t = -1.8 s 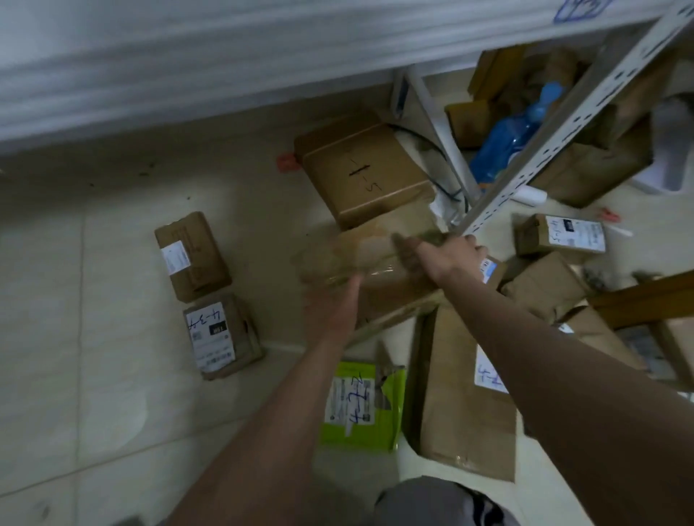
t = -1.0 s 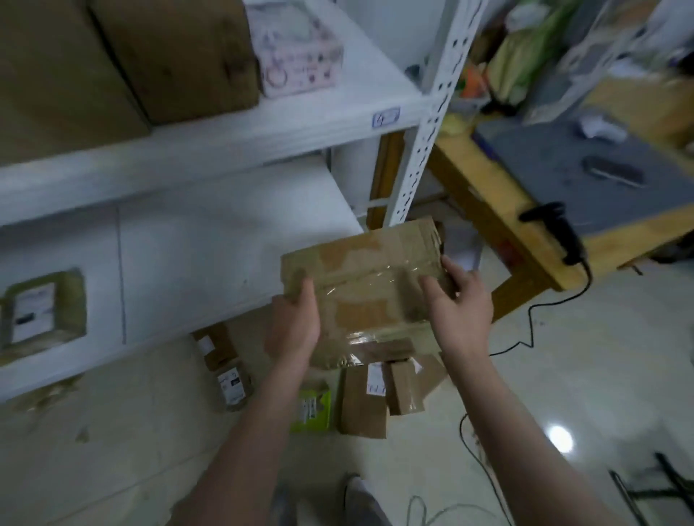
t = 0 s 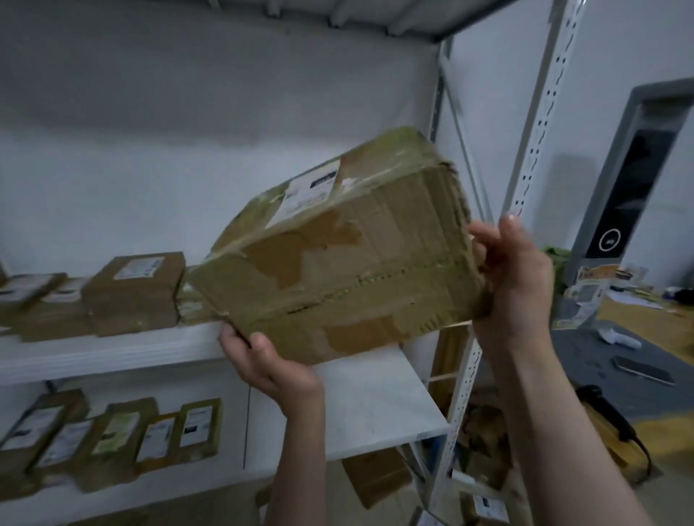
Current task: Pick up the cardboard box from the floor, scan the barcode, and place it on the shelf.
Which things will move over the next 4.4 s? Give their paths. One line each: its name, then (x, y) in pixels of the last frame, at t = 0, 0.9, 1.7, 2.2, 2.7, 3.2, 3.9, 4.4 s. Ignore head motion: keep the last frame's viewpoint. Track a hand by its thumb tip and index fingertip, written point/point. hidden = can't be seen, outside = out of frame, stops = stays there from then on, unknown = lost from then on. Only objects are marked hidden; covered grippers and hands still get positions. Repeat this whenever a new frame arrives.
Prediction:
large taped brown cardboard box: (342, 252) (481, 240) (580, 276) (628, 289) (586, 299) (581, 314) (588, 329) (573, 348)
black handheld barcode scanner: (605, 410) (605, 410) (605, 410) (605, 410) (605, 410) (605, 410) (605, 410) (593, 395)
left hand: (250, 320)/(240, 301) (350, 194)/(366, 204) (493, 160)/(457, 184) (679, 307)/(544, 286) (575, 296)/(535, 294) (520, 283)/(496, 288) (606, 335)/(525, 341) (592, 349)/(525, 359)
right hand: (490, 218)/(457, 225) (558, 304)/(543, 296) outside/(616, 309) (681, 336)/(641, 335) (687, 327)/(605, 325) (645, 354)/(580, 352) (640, 356)/(578, 360) (627, 384)/(619, 391)

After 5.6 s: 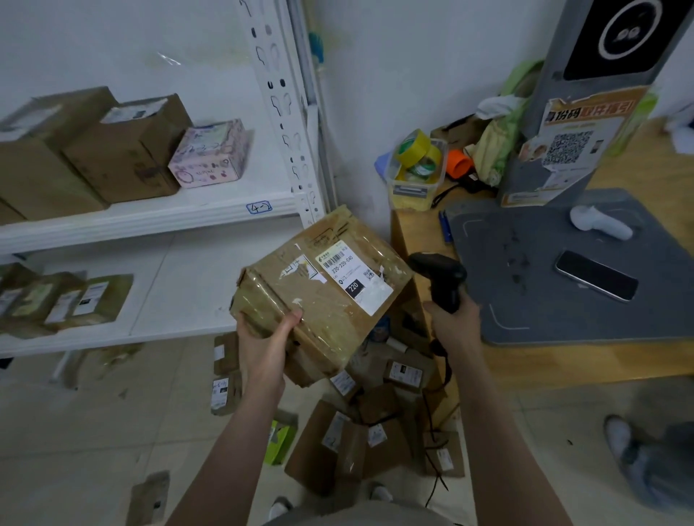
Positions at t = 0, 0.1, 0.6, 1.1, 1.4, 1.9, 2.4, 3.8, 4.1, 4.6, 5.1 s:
large taped brown cardboard box: (322, 295) (321, 292) (332, 290) (331, 297) (324, 296) (319, 297) (306, 297) (138, 275) outside outside hidden
black handheld barcode scanner: (441, 279) (417, 273) (391, 271) (401, 273) (394, 277) (407, 278) (455, 308) (389, 335) hidden hidden hidden
left hand: (304, 304)/(255, 298) (306, 305)/(256, 298) (306, 312)/(256, 281) (311, 316)/(258, 285) (305, 315)/(253, 288) (299, 313)/(249, 292) (275, 307)/(243, 303) (49, 334)/(75, 312) outside outside unknown
right hand: (425, 301)/(433, 288) (403, 299)/(409, 286) (377, 296)/(385, 302) (387, 299)/(395, 302) (382, 307)/(388, 308) (389, 308)/(397, 299) (449, 328)/(466, 322) (235, 234)/(244, 221) outside outside outside

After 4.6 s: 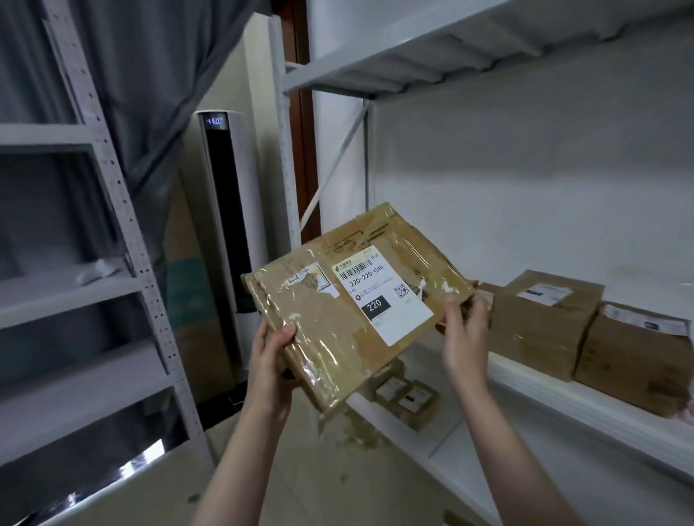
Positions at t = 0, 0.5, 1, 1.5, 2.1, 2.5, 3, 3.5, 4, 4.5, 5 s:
large taped brown cardboard box: (356, 304) (313, 177) (268, 88) (244, 35) (256, 40) (269, 32) (278, 35) (289, 42) (289, 46) hidden hidden
left hand: (296, 326)/(288, 314) (267, 190)/(251, 187) (249, 83)/(201, 90) (244, 31)/(195, 26) (268, 30)/(230, 23) (285, 33)/(253, 8) (298, 50)/(274, 24) (307, 54)/(295, 39) (305, 58)/(293, 53) (340, 158)/(333, 148) (417, 316)/(425, 302)
right hand: (449, 295)/(449, 289) (385, 165)/(385, 169) (321, 92)/(326, 85) (282, 59)/(287, 66) (268, 55)/(285, 67) (284, 46)/(298, 58) (294, 52)/(307, 53) (305, 62)/(304, 58) (306, 66)/(306, 68) (334, 170)/(337, 155) (423, 322)/(430, 315)

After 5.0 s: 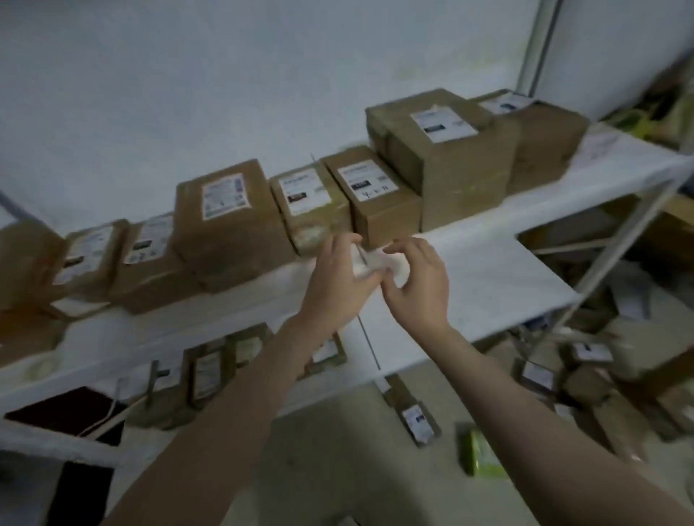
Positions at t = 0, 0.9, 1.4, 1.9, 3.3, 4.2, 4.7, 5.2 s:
lime green wrapped box: (486, 456) (486, 456) (486, 456) (501, 468) outside outside outside outside
left hand: (381, 270)/(360, 240) (553, 416)/(532, 393) (511, 464)/(498, 429) (495, 481)/(495, 430) (688, 402)/outside outside outside outside
right hand: (388, 270)/(387, 253) (579, 446)/(586, 448) (530, 470)/(530, 473) (521, 463)/(528, 470) outside outside outside outside

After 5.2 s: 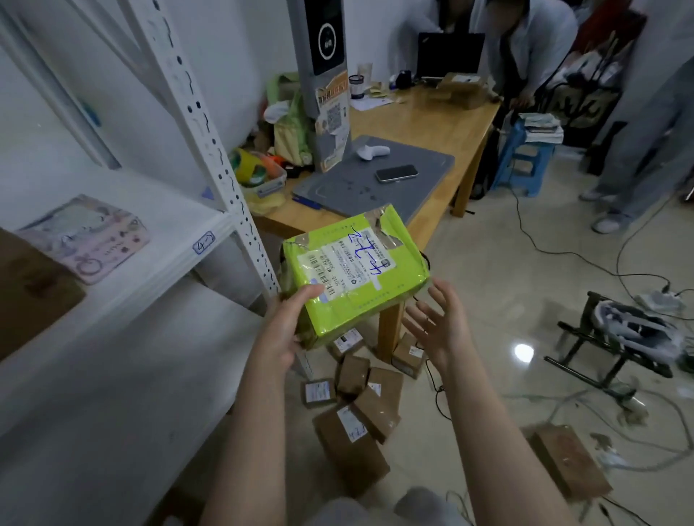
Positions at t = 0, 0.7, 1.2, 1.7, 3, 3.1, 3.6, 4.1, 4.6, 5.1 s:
black handheld barcode scanner: (376, 233) (381, 225) (374, 236) (356, 201) (348, 239) (348, 238) (352, 243) (375, 219) (374, 231) (376, 224)
lime green wrapped box: (354, 273) (317, 229) (321, 238) (306, 226) (343, 245) (343, 245) (345, 245) (330, 258) (336, 250) (339, 246)
left hand: (323, 287)/(318, 281) (310, 239)/(299, 245) (318, 244)/(297, 266) (318, 232)/(296, 258) (327, 245)/(314, 252) (325, 247)/(314, 252) (326, 247)/(314, 253) (322, 256)/(306, 271) (330, 251)/(323, 270) (332, 248)/(326, 265)
right hand: (427, 281)/(413, 289) (393, 226)/(397, 227) (385, 245)/(387, 245) (368, 214)/(361, 203) (358, 246)/(364, 234) (359, 246)/(365, 234) (363, 249)/(366, 243) (387, 233)/(381, 227) (389, 240)/(381, 234) (386, 233)/(385, 222)

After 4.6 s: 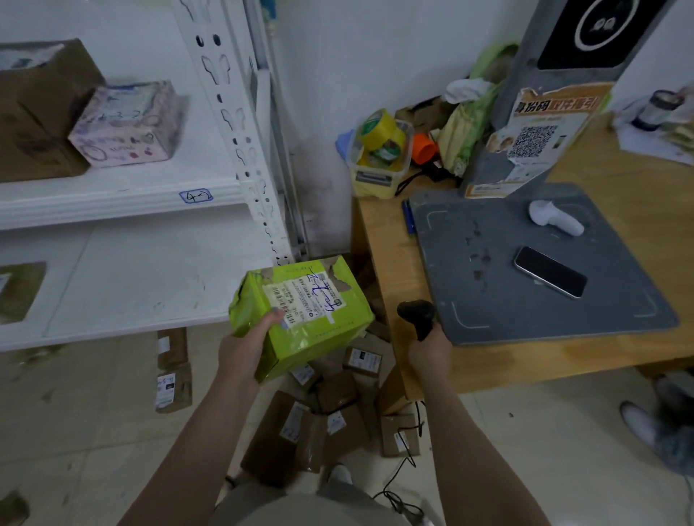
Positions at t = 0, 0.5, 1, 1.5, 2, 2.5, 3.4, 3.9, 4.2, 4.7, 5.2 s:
black handheld barcode scanner: (419, 318) (426, 314) (429, 329) (429, 329) hidden hidden hidden hidden hidden hidden hidden
lime green wrapped box: (301, 312) (311, 311) (271, 308) (57, 371) outside outside outside outside (12, 294) (22, 287) (17, 286)
left hand: (285, 309)/(277, 317) (294, 308)/(286, 314) (243, 308)/(240, 308) outside/(10, 395) outside outside outside outside outside/(23, 329) (3, 310)/(16, 321) outside/(11, 328)
right hand: (419, 346)/(425, 329) (424, 336)/(443, 321) (340, 304)/(353, 287) (159, 330)/(164, 318) outside outside outside outside (17, 306)/(15, 308) (26, 302)/(35, 311) (14, 310)/(21, 317)

